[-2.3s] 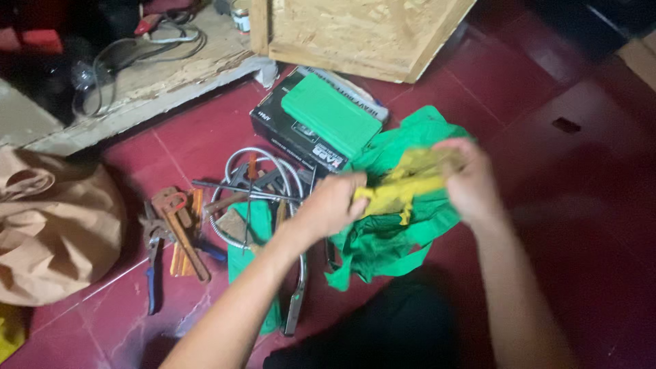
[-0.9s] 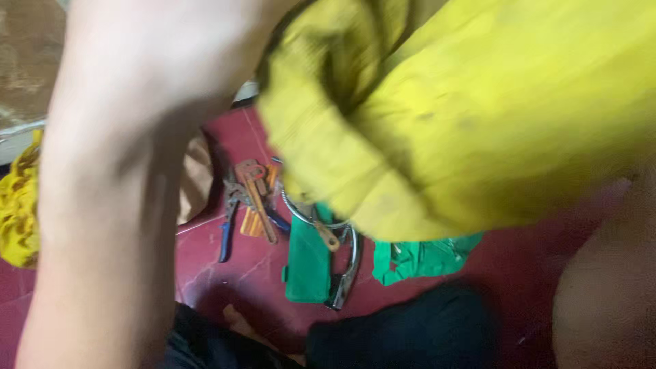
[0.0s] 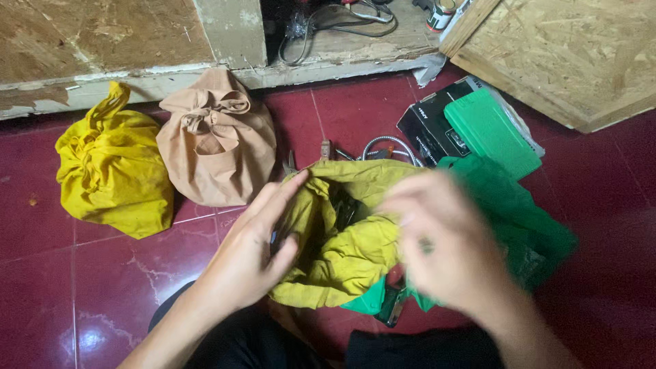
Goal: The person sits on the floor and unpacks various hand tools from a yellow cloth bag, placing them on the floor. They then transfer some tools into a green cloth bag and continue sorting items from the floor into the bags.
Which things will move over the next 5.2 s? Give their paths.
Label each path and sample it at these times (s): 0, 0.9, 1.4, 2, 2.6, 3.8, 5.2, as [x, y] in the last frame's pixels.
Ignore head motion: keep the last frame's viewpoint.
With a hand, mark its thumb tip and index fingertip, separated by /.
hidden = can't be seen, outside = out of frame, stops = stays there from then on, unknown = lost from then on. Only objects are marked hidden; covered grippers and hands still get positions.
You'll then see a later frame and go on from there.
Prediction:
olive-yellow cloth tool bag: [338, 236] [353, 252] [348, 243] [337, 244] [340, 236] [303, 221] [306, 233]
left hand: [292, 239]/[301, 169] [290, 214]/[300, 212] [287, 202]/[294, 186] [288, 225]/[290, 192] [292, 231]/[300, 185] [244, 225]/[255, 154] [247, 260]/[259, 191]
right hand: [414, 223]/[395, 205] [391, 281]/[396, 254] [391, 243]/[413, 198] [377, 277]/[374, 242] [343, 295]/[348, 278] [349, 184]/[347, 165] [330, 242]/[341, 225]

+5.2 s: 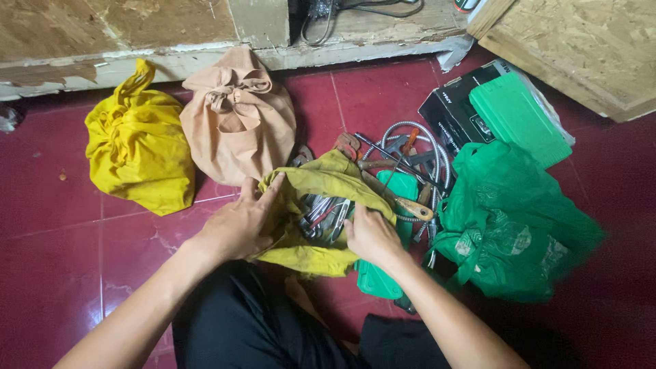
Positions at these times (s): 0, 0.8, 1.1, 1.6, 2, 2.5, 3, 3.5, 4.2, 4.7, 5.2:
olive-yellow cloth tool bag: [323, 215] [300, 232] [311, 211] [315, 213] [316, 223] [332, 215] [327, 212] [329, 220] [334, 231] [329, 228] [343, 223]
thin red spring hook tool: hidden hidden hidden hidden [324, 228] [324, 228] [329, 234] [335, 242] [367, 217] [204, 215] [205, 218]
left hand: [265, 241]/[277, 172] [246, 211]/[243, 187] [299, 226]/[306, 211] [298, 251]/[303, 224] [291, 268]/[298, 248] [279, 227]/[276, 212] [306, 242]/[301, 225] [309, 237]/[301, 224] [321, 243]/[324, 218] [178, 234]/[179, 229] [279, 239]/[286, 222]
right hand: [346, 225]/[357, 209] [359, 234]/[349, 222] [318, 239]/[312, 221] [332, 250]/[327, 237] [330, 242]/[330, 231] [366, 212]/[366, 212] [336, 219]/[342, 218] [354, 226]/[354, 221] [427, 195]/[423, 188] [324, 237]/[320, 231] [365, 206]/[362, 201]

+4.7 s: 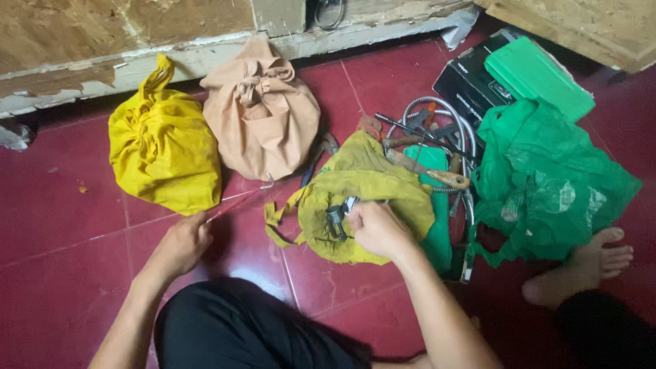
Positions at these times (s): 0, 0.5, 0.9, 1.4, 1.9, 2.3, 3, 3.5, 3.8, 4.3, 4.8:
olive-yellow cloth tool bag: [359, 203] [371, 198] [368, 194] [373, 198] [364, 199] [372, 201] [359, 203] [332, 195] [301, 188] [274, 182] [278, 183]
bunch of steel wrenches: hidden hidden [353, 188] [345, 211] [373, 198] [379, 209] [439, 205] [494, 197] [508, 199] [376, 230] [367, 228]
left hand: [209, 225]/[208, 220] [311, 218]/[316, 201] [318, 191]/[319, 160] [319, 194]/[323, 163] [327, 179]/[322, 142] [356, 197]/[324, 149] [335, 204]/[322, 144] [282, 188]/[272, 136] [271, 181]/[254, 128] [235, 161]/[217, 122] [248, 167]/[234, 123]
right hand: [355, 212]/[350, 208] [392, 179]/[388, 174] [369, 178]/[371, 175] [343, 177]/[346, 162] [359, 197]/[365, 195] [362, 211]/[383, 204] [421, 201]/[433, 185] [533, 154]/[532, 158] [560, 151]/[556, 156] [369, 197]/[370, 195] [375, 208]/[391, 196]

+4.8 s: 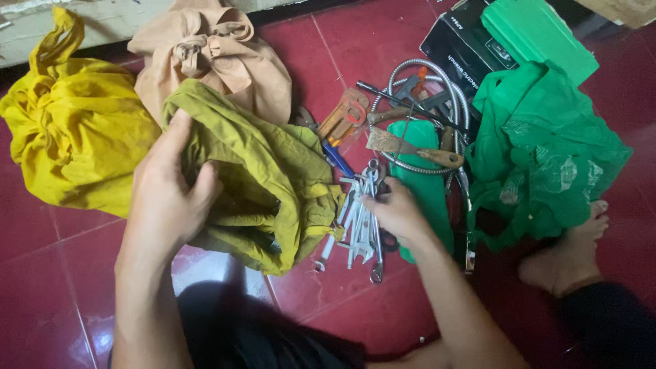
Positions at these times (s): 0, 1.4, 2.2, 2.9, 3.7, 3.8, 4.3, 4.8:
olive-yellow cloth tool bag: [251, 182] [297, 206] [310, 210] [284, 204] [296, 213] [296, 212] [268, 215] [304, 227]
bunch of steel wrenches: [359, 220] [348, 262] stops
slim white-handled tool: hidden hidden hidden hidden [315, 224] [315, 224] [300, 185] [227, 155]
small black metal tool: hidden [304, 251] [392, 206] hidden hidden hidden hidden hidden
left hand: [210, 165]/[184, 110] [271, 207]/[269, 148] [276, 207]/[267, 146] [258, 263]/[260, 204] [280, 265]/[273, 214] [279, 266]/[276, 213] [287, 214]/[297, 212] [249, 199]/[264, 181]
right hand: [366, 196]/[381, 180] [311, 259]/[311, 241] [390, 213]/[395, 186] [334, 180]/[327, 160] [327, 222]/[324, 200] [330, 222]/[328, 204] [322, 197]/[330, 156] [324, 291]/[317, 297]

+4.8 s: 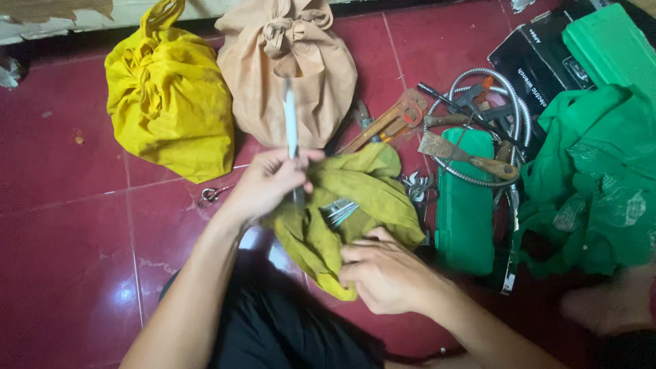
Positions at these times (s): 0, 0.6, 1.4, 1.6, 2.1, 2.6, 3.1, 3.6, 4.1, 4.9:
olive-yellow cloth tool bag: [348, 213] [348, 198] [322, 192] [323, 193] [335, 196] [336, 192] [335, 189] [336, 194] [349, 187] [364, 193]
bunch of steel wrenches: [417, 192] [417, 192] [417, 192] [417, 192] [417, 192] [417, 192] [402, 238] [450, 236] [524, 230] [374, 248]
slim white-handled tool: [292, 133] [343, 225] [343, 225] hidden hidden hidden hidden hidden hidden hidden
left hand: [307, 176]/[322, 162] [327, 201]/[334, 180] [294, 231]/[286, 200] [289, 238]/[276, 202] [310, 233]/[306, 191] [335, 187]/[337, 190] [338, 194]/[344, 197] [307, 186]/[309, 149] [320, 175]/[322, 117] [338, 204]/[351, 146]
right hand: [361, 276]/[354, 280] [384, 177]/[394, 172] [353, 215]/[336, 180] [351, 225]/[328, 193] [381, 193]/[376, 172] [408, 222]/[433, 199] [389, 218]/[422, 209] [450, 215]/[449, 202] [521, 185]/[512, 172] [363, 206]/[349, 201]

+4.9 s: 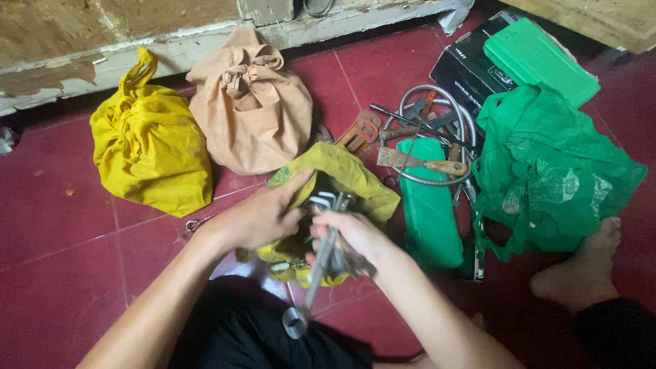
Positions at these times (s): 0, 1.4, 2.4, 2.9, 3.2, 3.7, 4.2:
olive-yellow cloth tool bag: [323, 205] [302, 205] [306, 189] [287, 196] [299, 205] [294, 204] [285, 229]
bunch of steel wrenches: [328, 251] [364, 225] [429, 218] [402, 229] [478, 244] [396, 269] [327, 244]
left hand: [296, 217]/[303, 165] [262, 179]/[275, 156] [329, 224]/[325, 186] [354, 236]/[358, 210] [286, 234]/[287, 205] [290, 209]/[293, 190] [292, 308]/[289, 298]
right hand: [322, 216]/[310, 215] [366, 240]/[382, 226] [423, 226]/[416, 180] [395, 236]/[398, 208] [459, 187]/[441, 191] [365, 224]/[343, 225] [334, 190]/[334, 195]

